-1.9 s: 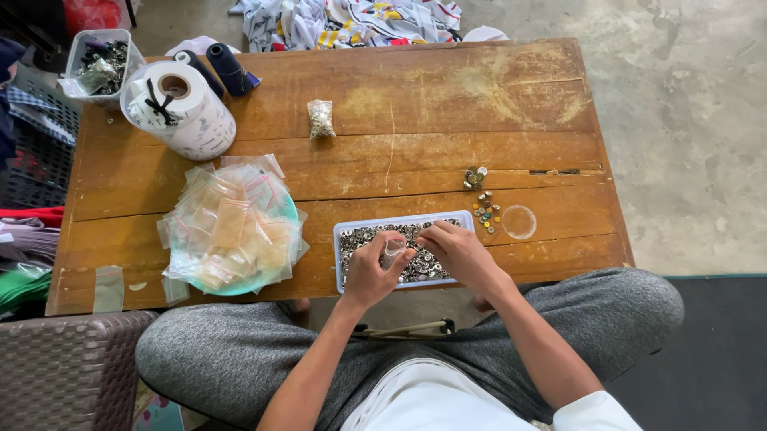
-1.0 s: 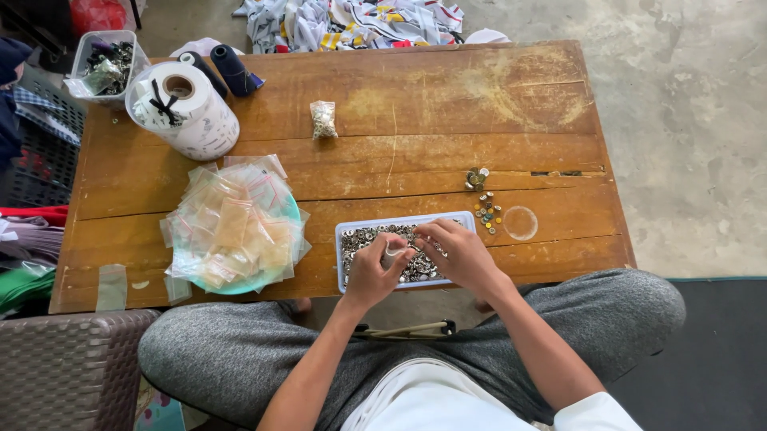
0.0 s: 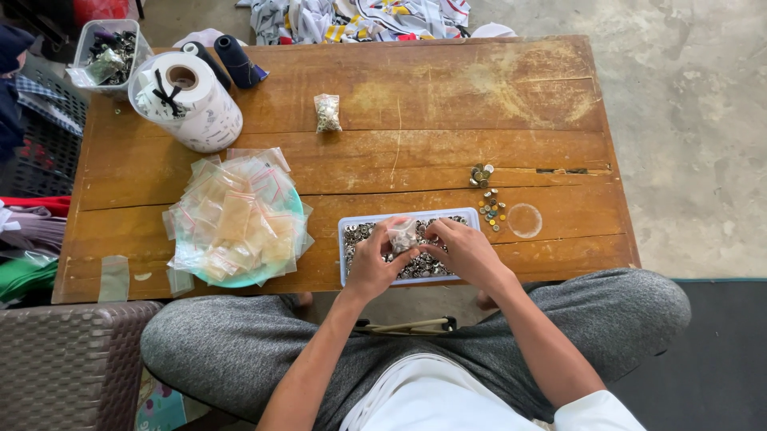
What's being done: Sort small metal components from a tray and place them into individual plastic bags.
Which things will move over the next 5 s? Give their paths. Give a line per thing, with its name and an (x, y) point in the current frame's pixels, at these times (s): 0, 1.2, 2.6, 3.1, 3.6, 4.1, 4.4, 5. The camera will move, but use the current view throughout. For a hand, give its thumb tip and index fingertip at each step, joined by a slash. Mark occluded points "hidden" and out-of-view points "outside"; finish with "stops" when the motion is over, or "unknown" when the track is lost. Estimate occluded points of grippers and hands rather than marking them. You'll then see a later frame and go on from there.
small clear zip bag of metal parts: (403, 236) (401, 250) (415, 263) (422, 264) (411, 248) (406, 243) (398, 244) (398, 244)
left hand: (420, 253)/(403, 221) (420, 252)/(414, 248) (438, 266)/(427, 254) (430, 275)/(427, 253) (422, 263)/(410, 246) (420, 251)/(407, 244) (423, 254)/(403, 243) (420, 248)/(412, 239)
right hand: (426, 249)/(429, 238) (426, 251)/(420, 243) (421, 258)/(420, 255) (443, 255)/(431, 251) (423, 270)/(422, 239) (425, 253)/(421, 249) (419, 244)/(417, 238) (418, 238)/(431, 245)

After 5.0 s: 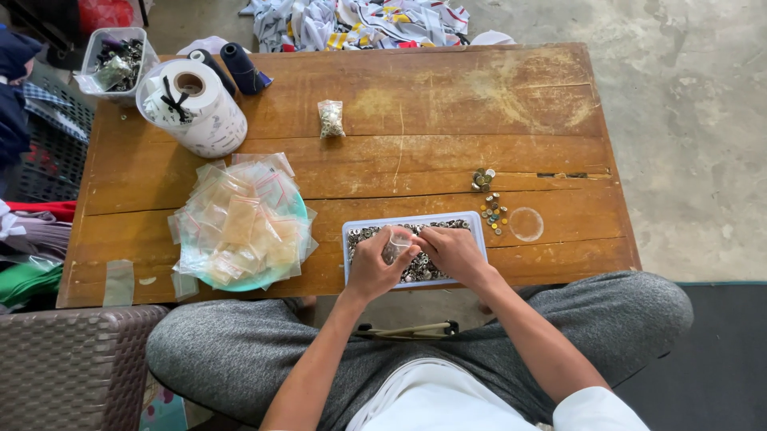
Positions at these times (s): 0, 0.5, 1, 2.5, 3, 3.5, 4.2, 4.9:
left hand: (419, 249)/(411, 241) (420, 250)/(409, 249) (418, 249)/(409, 247) (423, 257)/(414, 250) (427, 257)/(417, 249) (425, 256)/(416, 248) (430, 262)/(412, 249) (421, 259)/(408, 235)
right hand: (417, 240)/(430, 247) (419, 241)/(421, 243) (418, 240)/(414, 241) (426, 246)/(423, 246) (435, 244)/(419, 243) (428, 245)/(418, 243) (418, 251)/(406, 245) (428, 256)/(425, 258)

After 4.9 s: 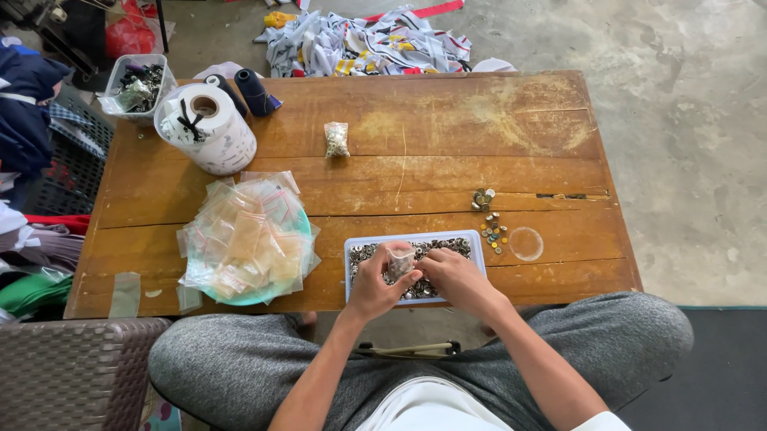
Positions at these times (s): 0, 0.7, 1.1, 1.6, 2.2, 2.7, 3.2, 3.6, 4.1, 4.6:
small clear zip bag of metal parts: (399, 262) (410, 264) (417, 280) (409, 272) (410, 262) (402, 258) (393, 265) (397, 266) stops
left hand: (421, 275)/(408, 251) (422, 275)/(422, 254) (424, 288)/(428, 269) (423, 277)/(424, 262) (421, 277)/(410, 260) (413, 265)/(407, 259) (413, 269)/(404, 266) (416, 270)/(408, 263) stops
right hand: (428, 273)/(425, 275) (434, 254)/(425, 252) (433, 270)/(426, 271) (430, 269)/(421, 268) (427, 280)/(420, 257) (423, 269)/(424, 267) (423, 262)/(415, 260) (423, 256)/(414, 246) (427, 251)/(420, 249) (416, 281)/(411, 260)

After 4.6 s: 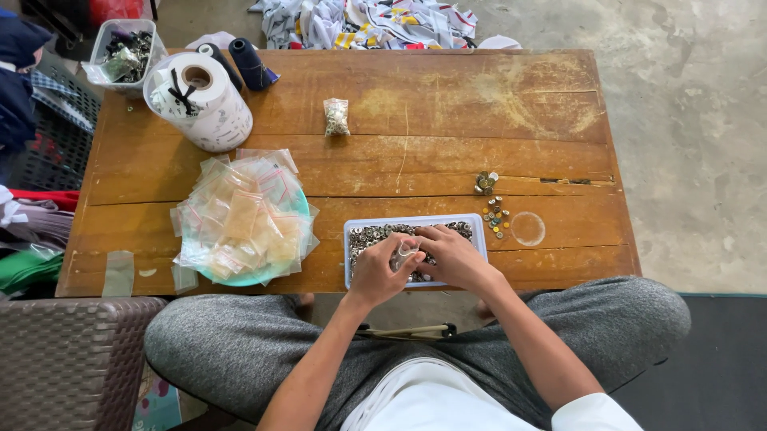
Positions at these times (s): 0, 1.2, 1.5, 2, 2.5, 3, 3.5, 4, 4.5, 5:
right hand: (416, 266)/(411, 244) (420, 249)/(419, 241) (421, 248)/(423, 241) (430, 241)/(419, 237) (425, 243)/(419, 237) (430, 241)/(420, 235) (421, 250)/(428, 247) (420, 254)/(424, 248) (423, 240)/(419, 239) (425, 261)/(426, 256)

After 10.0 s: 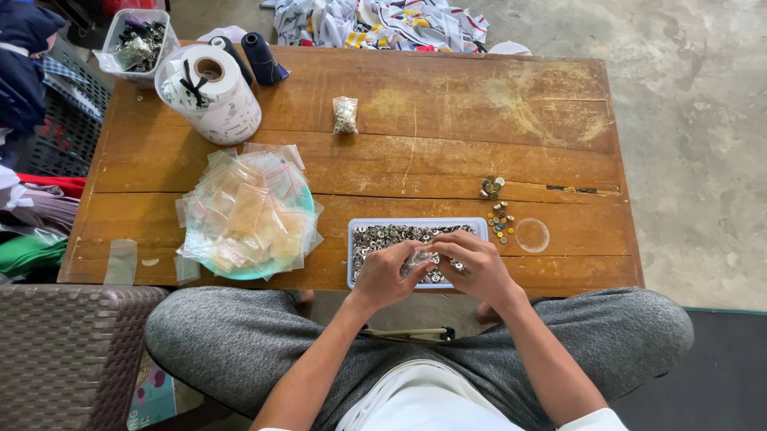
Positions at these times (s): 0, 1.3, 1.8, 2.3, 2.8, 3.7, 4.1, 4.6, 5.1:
small clear zip bag of metal parts: (418, 260) (419, 259) (416, 251) (421, 247) (410, 242) (405, 249) (407, 251) (405, 247) (415, 256)
left hand: (433, 264)/(426, 252) (435, 264)/(428, 252) (434, 268)/(432, 244) (425, 264)/(421, 250) (422, 255)/(415, 245) (423, 255)/(420, 251) (424, 253)/(426, 252) (422, 251)/(421, 239) (434, 260)/(424, 251)
right hand: (440, 253)/(427, 252) (431, 253)/(422, 250) (438, 246)/(429, 242) (446, 241)/(438, 236) (434, 265)/(425, 246) (437, 255)/(432, 250) (441, 254)/(433, 254) (442, 247)/(429, 246) (440, 245)/(435, 234)

